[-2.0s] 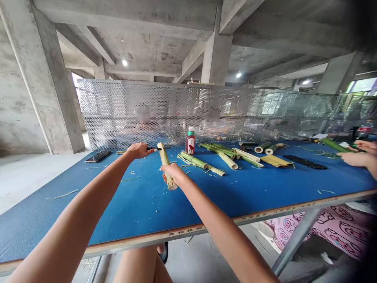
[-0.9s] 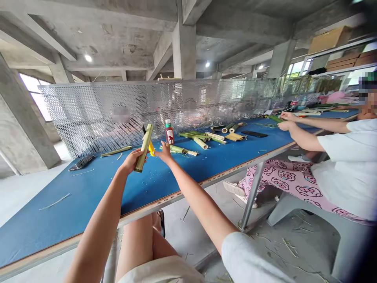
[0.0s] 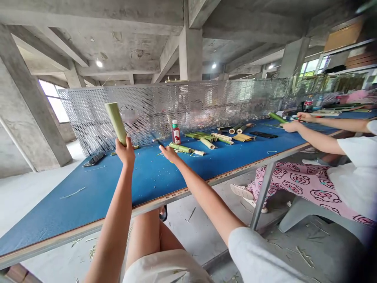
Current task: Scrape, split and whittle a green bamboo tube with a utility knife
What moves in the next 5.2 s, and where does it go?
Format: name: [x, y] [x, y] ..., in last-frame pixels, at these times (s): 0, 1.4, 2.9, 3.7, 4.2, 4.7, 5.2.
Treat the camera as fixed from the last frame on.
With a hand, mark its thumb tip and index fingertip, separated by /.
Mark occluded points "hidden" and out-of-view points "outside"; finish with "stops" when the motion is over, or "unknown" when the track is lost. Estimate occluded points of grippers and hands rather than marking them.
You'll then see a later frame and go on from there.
peeled pale bamboo tube: [119, 130] [147, 149] [139, 157] [137, 156] [136, 156] [142, 152] [142, 152]
yellow and black utility knife: [160, 145] [158, 146] [148, 141] [144, 142] [172, 130] [160, 139] [152, 147]
left hand: [129, 138]/[126, 139] [152, 154]/[153, 150] [144, 160]/[145, 155] [143, 157]/[142, 154] [145, 162]/[144, 156] [147, 157]/[148, 152] [148, 156]/[148, 152]
right hand: [159, 150]/[163, 154] [158, 148]/[163, 151] [144, 144]/[154, 142] [143, 143]/[152, 141] [173, 128]/[178, 137] [159, 144]/[160, 142] [151, 149]/[156, 150]

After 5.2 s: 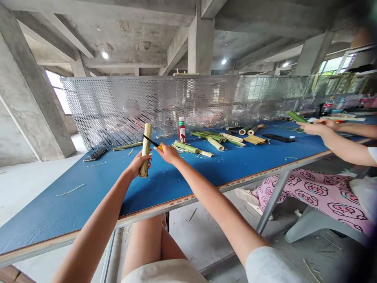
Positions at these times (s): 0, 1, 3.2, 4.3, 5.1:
peeled pale bamboo tube: [145, 150] [145, 154] [149, 149] [146, 142] [142, 152]
yellow and black utility knife: [157, 145] [156, 142] [161, 151] [154, 147] [188, 128]
left hand: [152, 155]/[152, 150] [150, 158]/[148, 156] [151, 145]/[146, 140] [148, 151]/[144, 148] [147, 156]/[144, 157]
right hand: [155, 147]/[161, 148] [153, 144]/[162, 145] [161, 137]/[154, 143] [151, 148]/[159, 153] [186, 127]/[190, 137]

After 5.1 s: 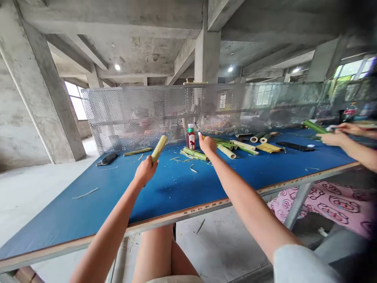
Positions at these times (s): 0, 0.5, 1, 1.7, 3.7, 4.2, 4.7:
peeled pale bamboo tube: [154, 156] [157, 163] [167, 158] [153, 161] [172, 165] [178, 155] [180, 150]
yellow and black utility knife: [199, 134] [167, 158] [192, 130] [164, 150] [174, 155] [168, 152] [154, 147]
left hand: [158, 160]/[155, 162] [162, 169]/[158, 169] [160, 170]/[158, 168] [156, 170]/[155, 169] [177, 158]/[177, 161] [173, 155]/[172, 157] [155, 153]/[154, 152]
right hand: [197, 133]/[200, 142] [166, 160]/[176, 162] [185, 131]/[192, 138] [161, 153]/[171, 152] unknown

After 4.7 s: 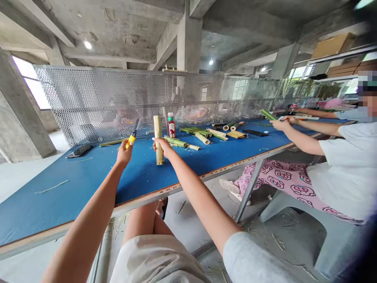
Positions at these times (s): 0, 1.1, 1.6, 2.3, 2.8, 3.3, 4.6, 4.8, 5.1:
peeled pale bamboo tube: [158, 141] [159, 140] [157, 145] [155, 146] [155, 146] [154, 153] [159, 149] [158, 150] [152, 147]
yellow and black utility knife: [132, 138] [146, 137] [141, 137] [129, 127] [138, 140] [105, 122] [144, 135] [140, 138] [127, 151]
left hand: [133, 144]/[132, 143] [147, 139]/[139, 141] [144, 140]/[133, 139] [133, 131]/[123, 134] [143, 142]/[131, 147] [115, 119]/[103, 129] [149, 136]/[137, 139] [143, 142]/[136, 135] [128, 156]/[129, 149]
right hand: [154, 140]/[154, 142] [153, 141]/[155, 142] [152, 147]/[153, 147] [151, 150]/[152, 148] [151, 150]/[153, 149] [151, 153]/[152, 154] [153, 148]/[155, 150] [151, 151]/[153, 151] [156, 135]/[152, 141]

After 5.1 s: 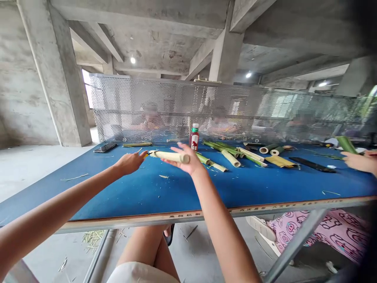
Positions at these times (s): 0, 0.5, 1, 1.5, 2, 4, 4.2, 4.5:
peeled pale bamboo tube: [171, 156] [154, 149] [151, 149] [152, 150] [151, 150] [156, 148] [156, 148] [161, 149]
yellow and black utility knife: [144, 155] [134, 175] [134, 174] [135, 176] [134, 174] [140, 191] [139, 188] [146, 181]
left hand: [144, 161]/[147, 152] [138, 174]/[144, 171] [138, 174]/[144, 171] [139, 175]/[144, 169] [137, 177]/[144, 171] [146, 190]/[149, 182] [143, 187]/[146, 184] [150, 180]/[151, 170]
right hand: [178, 144]/[171, 149] [150, 134]/[154, 131] [147, 132]/[151, 135] [145, 132]/[150, 135] [147, 137]/[149, 140] [149, 135]/[152, 138] [149, 136]/[151, 139] [157, 135]/[159, 139]

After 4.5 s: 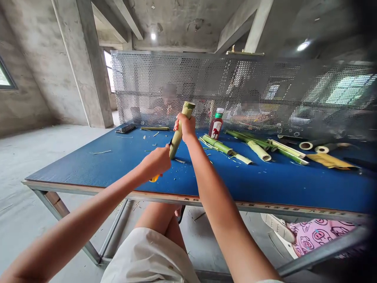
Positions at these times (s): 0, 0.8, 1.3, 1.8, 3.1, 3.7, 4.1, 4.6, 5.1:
peeled pale bamboo tube: [180, 130] [193, 169] [173, 162] [187, 137] [182, 144] [180, 137] [177, 140] [182, 144] [181, 144]
yellow and black utility knife: [163, 161] [147, 156] [144, 136] [166, 131] [150, 118] [164, 124] [162, 132] [168, 139] [161, 136]
left hand: [166, 160]/[168, 152] [146, 162]/[150, 149] [142, 140]/[142, 137] [167, 133]/[162, 135] [155, 121]/[149, 128] [167, 125]/[162, 129] [162, 132]/[156, 137] [171, 138]/[164, 144] [160, 131]/[153, 138]
right hand: [176, 115]/[178, 120] [193, 177]/[190, 161] [176, 157]/[172, 158] [183, 140]/[185, 140] [177, 144]/[178, 147] [176, 134]/[176, 135] [171, 137]/[173, 138] [176, 139]/[179, 142] [173, 141]/[175, 143]

